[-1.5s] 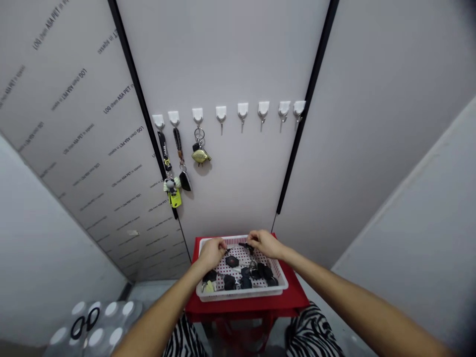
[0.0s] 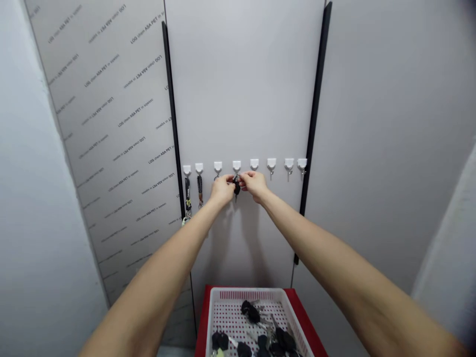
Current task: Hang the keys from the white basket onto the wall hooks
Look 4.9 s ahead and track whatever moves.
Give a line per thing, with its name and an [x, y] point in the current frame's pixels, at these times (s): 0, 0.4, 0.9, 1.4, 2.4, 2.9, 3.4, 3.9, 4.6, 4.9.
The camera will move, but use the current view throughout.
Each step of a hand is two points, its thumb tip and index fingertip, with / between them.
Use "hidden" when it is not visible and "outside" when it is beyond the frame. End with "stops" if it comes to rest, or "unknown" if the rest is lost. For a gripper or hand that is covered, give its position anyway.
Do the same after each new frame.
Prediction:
black keys with metal clip: [243, 349] [243, 349] [243, 349] [247, 352] [244, 290] [250, 273] [258, 222] [255, 195] stops
left hand: [233, 186]/[235, 178] [232, 205]/[233, 197] [229, 334]/[236, 327] [236, 343]/[240, 345] [237, 281]/[236, 279] [249, 272]/[249, 273] [257, 220]/[259, 215] [259, 209]/[256, 196] [242, 321]/[247, 307] [240, 317]/[246, 313]
right hand: [240, 176]/[239, 178] [243, 186]/[240, 183] [251, 333]/[245, 328] [265, 339]/[255, 335] [248, 287]/[240, 285] [250, 264]/[249, 260] [257, 210]/[256, 205] [256, 181]/[256, 179] [256, 322]/[248, 309] [255, 321]/[248, 316]

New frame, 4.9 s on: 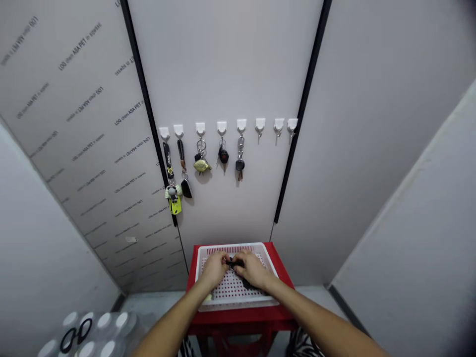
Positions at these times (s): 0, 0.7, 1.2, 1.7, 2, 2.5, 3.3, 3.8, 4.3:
bunch of several black keys: [234, 263] [233, 244] [242, 213] [254, 188] [258, 171] [256, 142] [259, 147] stops
small black key bunch: [207, 284] [207, 284] [207, 284] [207, 284] [207, 284] [207, 284] [213, 272] [228, 253] [235, 276]
left hand: [224, 267]/[230, 263] [231, 238]/[233, 236] [231, 221]/[235, 217] [244, 192]/[241, 186] [245, 177]/[249, 176] [249, 160]/[250, 150] [209, 277]/[211, 275] [224, 256]/[228, 253] [228, 277]/[236, 275]
right hand: [237, 268]/[231, 265] [236, 236]/[236, 239] [249, 205]/[249, 209] [259, 179]/[258, 182] [264, 162]/[262, 165] unknown

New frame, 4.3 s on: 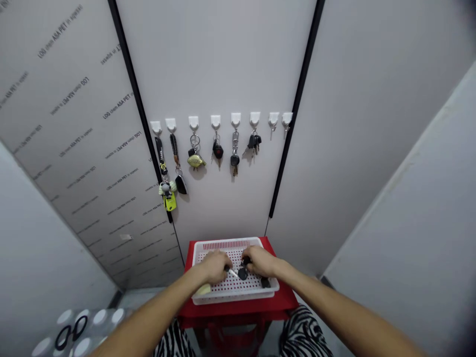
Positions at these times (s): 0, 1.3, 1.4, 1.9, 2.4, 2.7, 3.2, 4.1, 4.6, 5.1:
black-headed keys on a ring: [243, 270] [233, 214] [234, 214] [266, 178] [277, 136] [269, 146] stops
keys with large black head: [264, 281] [264, 281] [264, 281] [264, 281] [264, 281] [264, 281] [254, 273] [249, 260] [239, 227] [244, 218]
small black key bunch: [228, 270] [203, 281] stops
left hand: [222, 271]/[230, 269] [235, 209]/[237, 206] [238, 205]/[240, 202] [248, 179]/[254, 177] [258, 159]/[265, 157] [252, 177]/[258, 174] [241, 287]/[243, 275] [248, 262]/[245, 258] [240, 223]/[236, 225] [237, 214]/[234, 211]
right hand: [250, 267]/[243, 266] [244, 217]/[239, 211] [242, 215]/[236, 211] [264, 167]/[263, 174] [277, 124]/[276, 130] [277, 133]/[274, 134] [259, 283]/[252, 271] [256, 255]/[252, 257] [244, 233]/[243, 233] [253, 217]/[253, 221]

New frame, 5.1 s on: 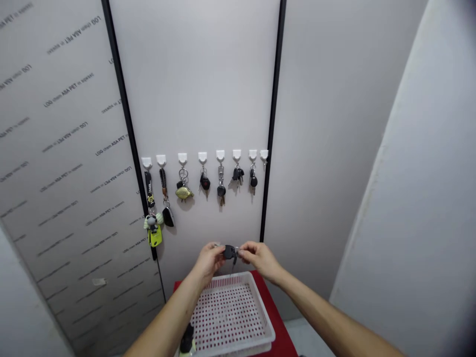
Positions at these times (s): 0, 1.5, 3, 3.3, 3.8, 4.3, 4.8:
lanyard keychain with neon green tag and bow: [152, 219] [152, 219] hidden [143, 179] [218, 282] [197, 291] [197, 291]
black fob with brown strap: [167, 203] [167, 203] hidden [142, 167] hidden hidden hidden
keys with olive green charm: [183, 190] [183, 190] [165, 181] [196, 240] [204, 263] [213, 289] [213, 289]
keys with large black head: [231, 253] [264, 175] stops
left hand: [225, 248]/[222, 244] [195, 206]/[172, 179] unknown
right hand: [240, 250]/[240, 255] [218, 212]/[230, 178] [167, 174]/[169, 180] [198, 233]/[200, 239] [232, 255]/[229, 261] [216, 181]/[217, 182] [215, 181]/[216, 187]

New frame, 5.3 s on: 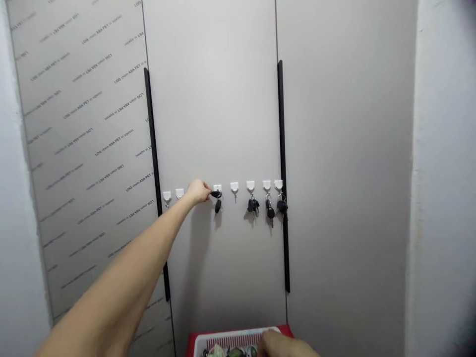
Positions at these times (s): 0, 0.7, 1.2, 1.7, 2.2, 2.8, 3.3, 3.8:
black keys with red mark: [216, 200] [219, 198] [210, 186] hidden hidden hidden hidden hidden
bunch of several black keys: [253, 206] [253, 206] [253, 206] [253, 206] [255, 205] [258, 249] hidden hidden
black-headed keys on a ring: [270, 210] [270, 210] [270, 210] [270, 210] [271, 206] [269, 254] hidden hidden
keys with large black head: [282, 206] [282, 206] [282, 206] [282, 206] [282, 206] [282, 206] [282, 205] [283, 185]
left hand: [211, 191]/[213, 191] [210, 189]/[213, 188] [201, 184]/[203, 181] [231, 338]/[237, 328] [255, 210]/[255, 213] [257, 246]/[256, 260] unknown
right hand: outside [218, 206]/[218, 204] [215, 181]/[214, 178] [255, 309]/[245, 300] [274, 201]/[270, 204] [262, 258]/[257, 263] [279, 206]/[282, 204] [278, 187]/[277, 189]

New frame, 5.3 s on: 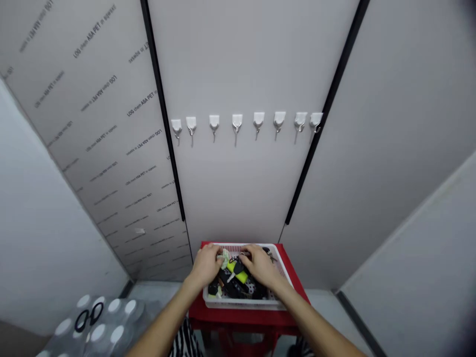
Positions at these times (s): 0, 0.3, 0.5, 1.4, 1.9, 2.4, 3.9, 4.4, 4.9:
lanyard keychain with neon green tag and bow: [233, 267] [232, 265] [233, 265] [242, 250] [240, 240] [234, 245] [241, 241] [229, 249] [179, 207]
left hand: [223, 255]/[223, 253] [220, 262]/[224, 250] [224, 253]/[226, 254] [241, 242]/[240, 237] [234, 241]/[236, 243] [228, 235]/[230, 240] [237, 236]/[236, 222] [229, 216]/[229, 212] [188, 174]/[187, 177]
right hand: [239, 252]/[240, 254] [242, 261]/[239, 261] [242, 260]/[239, 261] [246, 241]/[242, 242] [250, 230]/[248, 235] [247, 233]/[246, 238] [243, 229]/[241, 228] [230, 219]/[226, 219] [183, 160]/[181, 160]

